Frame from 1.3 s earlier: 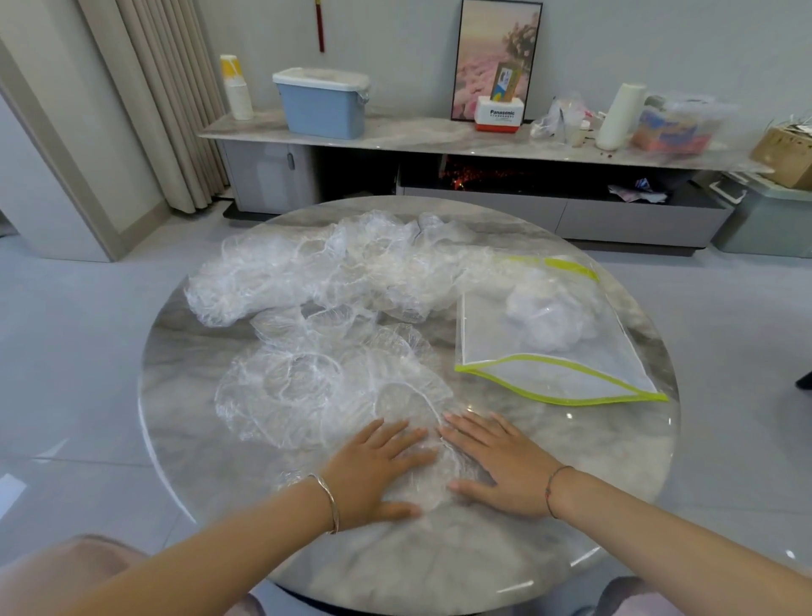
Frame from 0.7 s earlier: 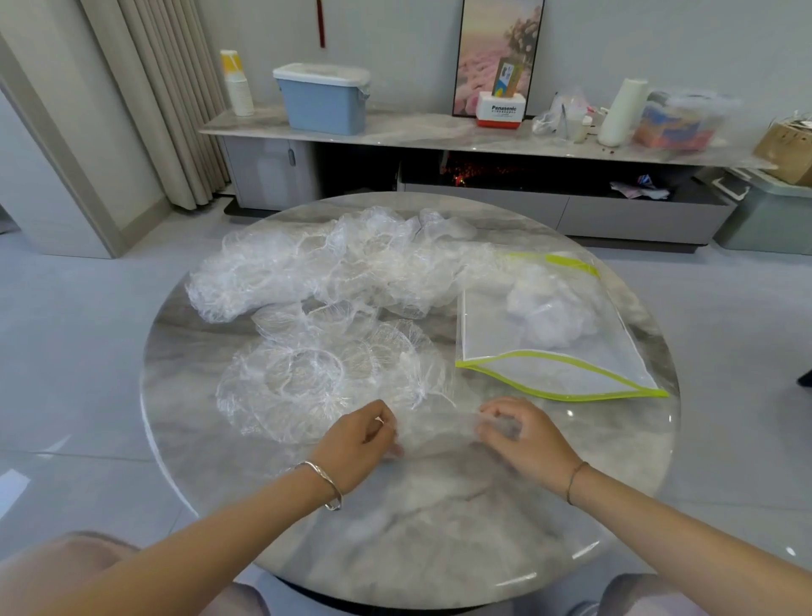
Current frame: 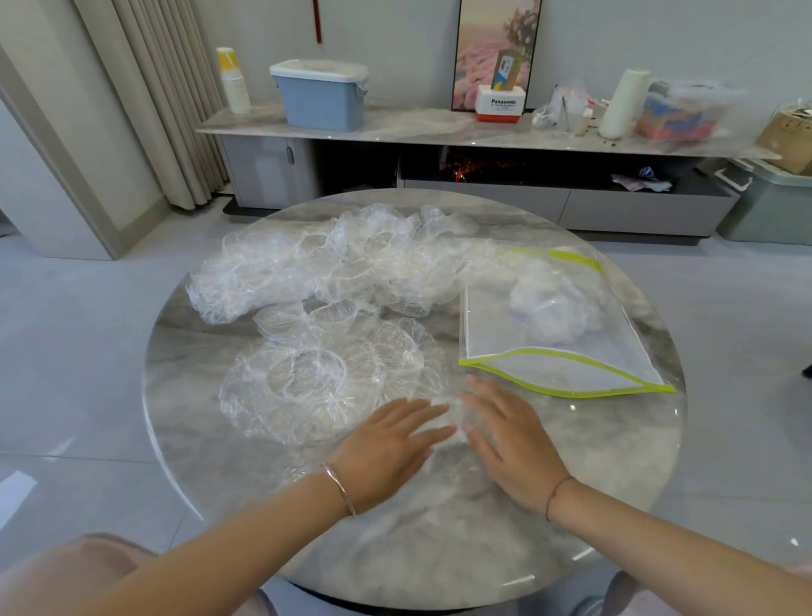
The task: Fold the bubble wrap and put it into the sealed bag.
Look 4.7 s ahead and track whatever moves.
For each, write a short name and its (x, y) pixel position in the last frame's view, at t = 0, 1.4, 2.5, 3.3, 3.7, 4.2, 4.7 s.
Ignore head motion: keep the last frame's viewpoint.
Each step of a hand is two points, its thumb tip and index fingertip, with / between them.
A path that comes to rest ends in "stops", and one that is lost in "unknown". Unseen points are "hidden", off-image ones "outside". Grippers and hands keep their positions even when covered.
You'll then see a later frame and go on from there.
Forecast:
clear plastic wrap cover: (447, 425) (449, 424) (455, 430) (449, 435) (462, 431) (452, 429) (458, 440)
left hand: (429, 444)/(448, 422) (417, 428)/(410, 449) (446, 448)/(441, 433) (420, 433)/(415, 422) (406, 457)/(438, 442) (423, 459)/(448, 421) (450, 449)/(430, 451)
right hand: (459, 420)/(457, 391) (472, 443)/(469, 452) (469, 466)/(455, 423) (471, 432)/(484, 427) (476, 429)/(482, 409) (476, 461)/(454, 443) (459, 445)/(472, 440)

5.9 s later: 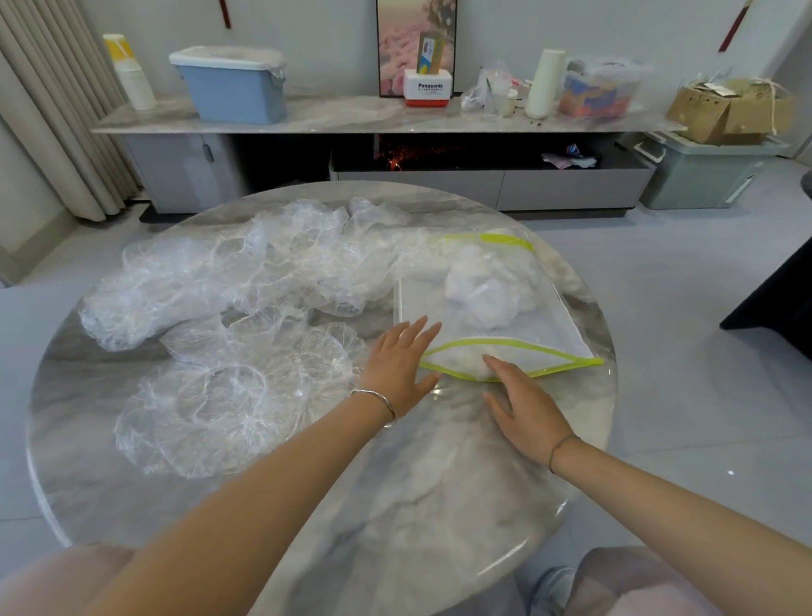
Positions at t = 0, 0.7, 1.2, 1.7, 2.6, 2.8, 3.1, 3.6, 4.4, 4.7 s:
clear plastic wrap cover: (467, 361) (495, 309) (478, 321) stops
clear plastic wrap cover: hidden hidden (294, 380) (330, 406) (392, 449) (402, 446) (407, 433) (429, 443) (417, 442) (424, 441)
left hand: (438, 369)/(436, 318) (436, 355)/(439, 325) (310, 409)/(310, 378) (355, 433)/(353, 434) (397, 508)/(387, 420) (366, 482)/(391, 447) (361, 455)/(372, 445) (392, 455)/(417, 417) (416, 472)/(392, 447) (405, 455)/(404, 441)
right hand: (482, 392)/(482, 359) (470, 338)/(478, 310) (427, 406)/(432, 380) (392, 453)/(366, 402) (435, 418)/(446, 425) (422, 464)/(422, 428) (448, 425)/(458, 420) (452, 428)/(449, 387) (423, 464)/(423, 448) (451, 442)/(436, 435)

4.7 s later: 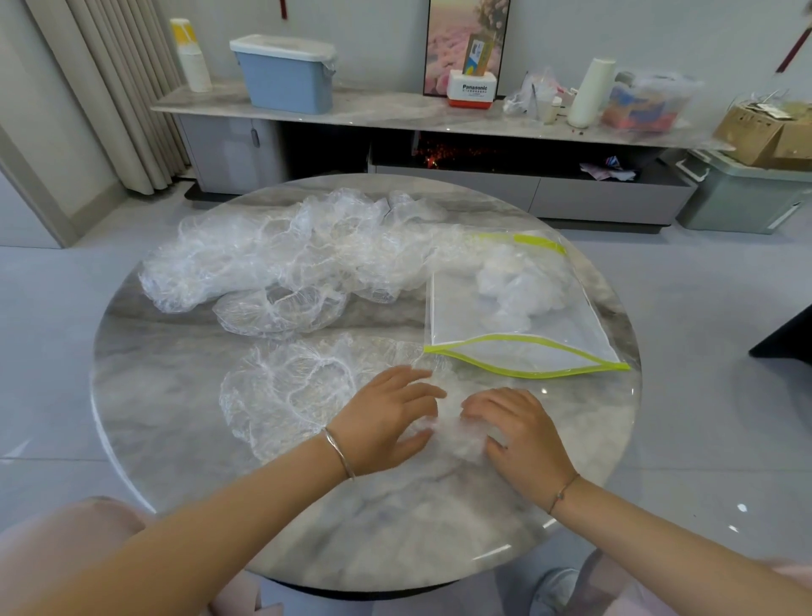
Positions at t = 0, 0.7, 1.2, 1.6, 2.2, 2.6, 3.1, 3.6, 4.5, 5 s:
clear plastic wrap cover: (452, 423) (455, 417) (452, 431) (456, 431) (448, 432) (457, 424) (451, 424) (448, 431) (453, 424) (463, 404)
left hand: (433, 433)/(433, 420) (433, 425)/(425, 390) (440, 436)/(438, 428) (435, 433)/(444, 427) (435, 415)/(434, 396) (439, 447)/(430, 429) (441, 455)/(458, 400) (449, 447)/(427, 439) (450, 420)/(439, 380) (466, 395)/(457, 390)
right hand: (476, 427)/(463, 418) (485, 417)/(497, 385) (461, 468)/(459, 400) (468, 440)/(461, 425) (463, 429)/(472, 425) (470, 408)/(466, 388) (458, 455)/(459, 400) (462, 453)/(447, 426) (468, 429)/(484, 404) (463, 410)/(467, 387)

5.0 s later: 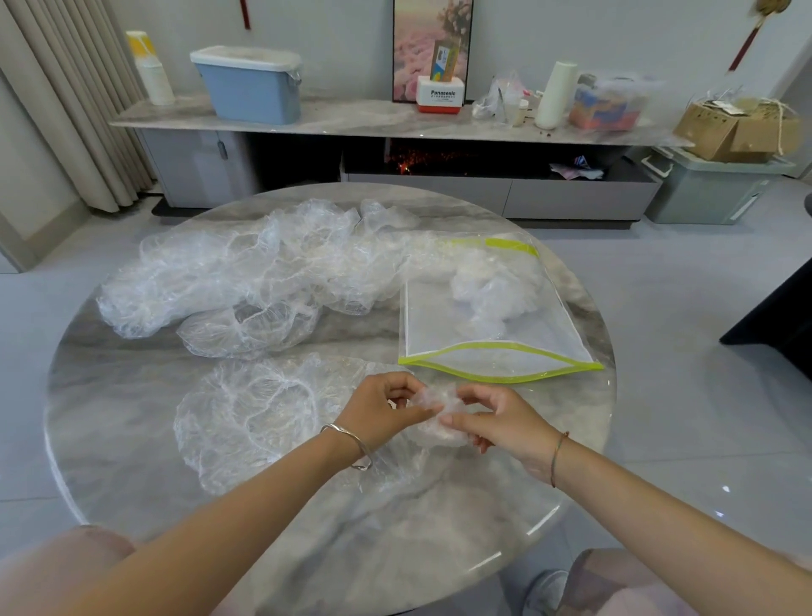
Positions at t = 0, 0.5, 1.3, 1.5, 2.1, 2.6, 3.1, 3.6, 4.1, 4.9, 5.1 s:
clear plastic wrap cover: (438, 417) (479, 367) (494, 295) (495, 294) hidden hidden hidden hidden hidden hidden hidden
clear plastic wrap cover: (368, 419) (368, 419) (368, 419) (368, 419) (381, 435) (360, 419) (397, 423) (397, 441) (424, 441) (408, 434) (411, 429)
zip bag with green seal: (488, 311) (489, 308) (508, 296) (508, 294) (486, 308) stops
left hand: (441, 407)/(432, 403) (450, 361)/(452, 317) (465, 264)/(480, 258) (465, 262)/(479, 255) (371, 414)/(347, 354) (334, 433)/(331, 384) (400, 467)/(397, 402) (376, 465)/(387, 414) (421, 527)/(412, 428) (365, 427)/(359, 387) (392, 420)/(397, 389)
right hand: (439, 422)/(442, 398) (500, 383)/(490, 369) (463, 310)/(473, 292) (464, 312)/(472, 296) (436, 430)/(426, 396) (405, 407)/(389, 364) (431, 415)/(435, 384) (446, 431)/(432, 438) (460, 454)/(468, 455) (444, 417)/(460, 413) (435, 400)/(444, 369)

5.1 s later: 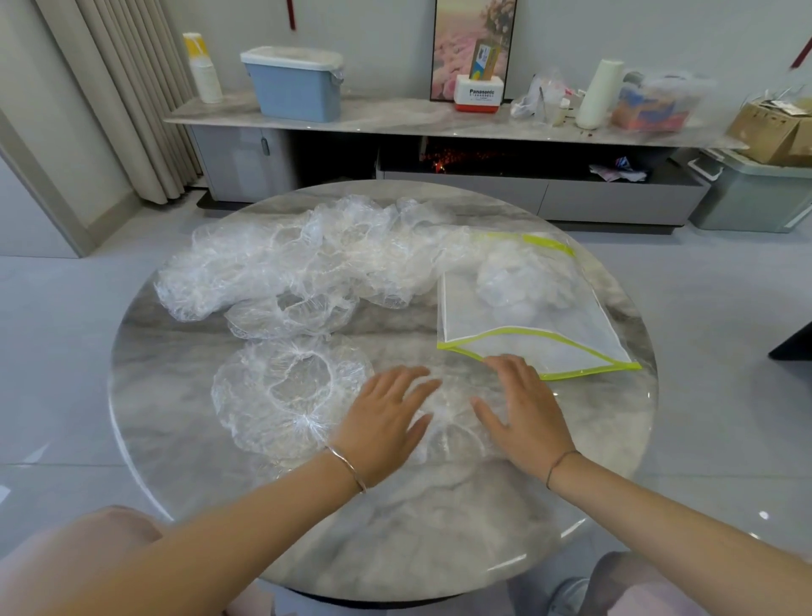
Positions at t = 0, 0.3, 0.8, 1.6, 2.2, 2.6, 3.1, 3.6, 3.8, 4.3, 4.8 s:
clear plastic wrap cover: (448, 422) (447, 427) (434, 439) (444, 412) (441, 419) (446, 429) (451, 420) (441, 417) (442, 419) stops
left hand: (430, 412)/(435, 382) (439, 437)/(443, 385) (432, 431)/(420, 429) (418, 420)/(408, 421) (410, 408)/(403, 419) (444, 454)/(451, 398) (453, 459)/(445, 403) (431, 419)/(417, 420) (420, 405)/(405, 411) (432, 456)/(441, 421) (431, 475)/(433, 406)
right hand: (472, 395)/(482, 365) (466, 433)/(455, 383) (442, 452)/(432, 419) (472, 403)/(464, 412) (468, 415)/(471, 384) (470, 445)/(456, 392) (453, 453)/(453, 431) (466, 421)/(458, 415) (463, 410)/(467, 403) (459, 404)/(451, 394) (468, 452)/(457, 393)

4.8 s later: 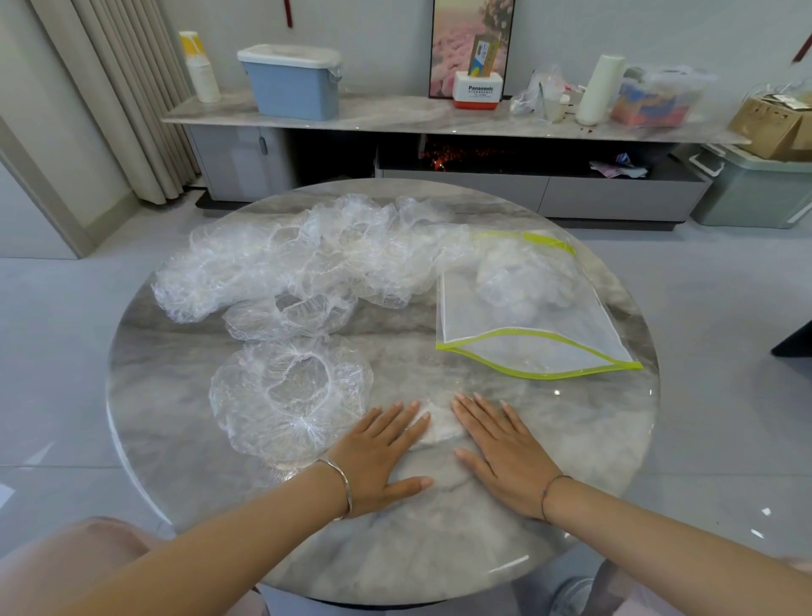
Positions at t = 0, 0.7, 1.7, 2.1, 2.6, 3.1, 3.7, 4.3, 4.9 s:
clear plastic wrap cover: (439, 425) (421, 406) (433, 392) (500, 371) (540, 351) (566, 313) hidden hidden hidden
clear plastic wrap cover: (291, 405) (291, 405) (291, 405) (291, 405) (291, 405) (291, 405) (289, 392) (359, 382) (423, 419)
left hand: (431, 477)/(432, 407) (393, 439)/(424, 404) (424, 372)/(418, 376) (470, 349)/(467, 322) (485, 332)/(497, 313) (485, 316)/(495, 304) (383, 377)/(358, 319) (362, 379)/(365, 380) (414, 531)/(430, 434)
right hand: (467, 454)/(457, 393) (450, 430)/(434, 416) (436, 401)/(436, 382) (513, 379)/(509, 371) (545, 383)/(535, 370) (530, 330)/(554, 310) (493, 401)/(490, 370) (438, 426)/(423, 346) (466, 447)/(448, 442)

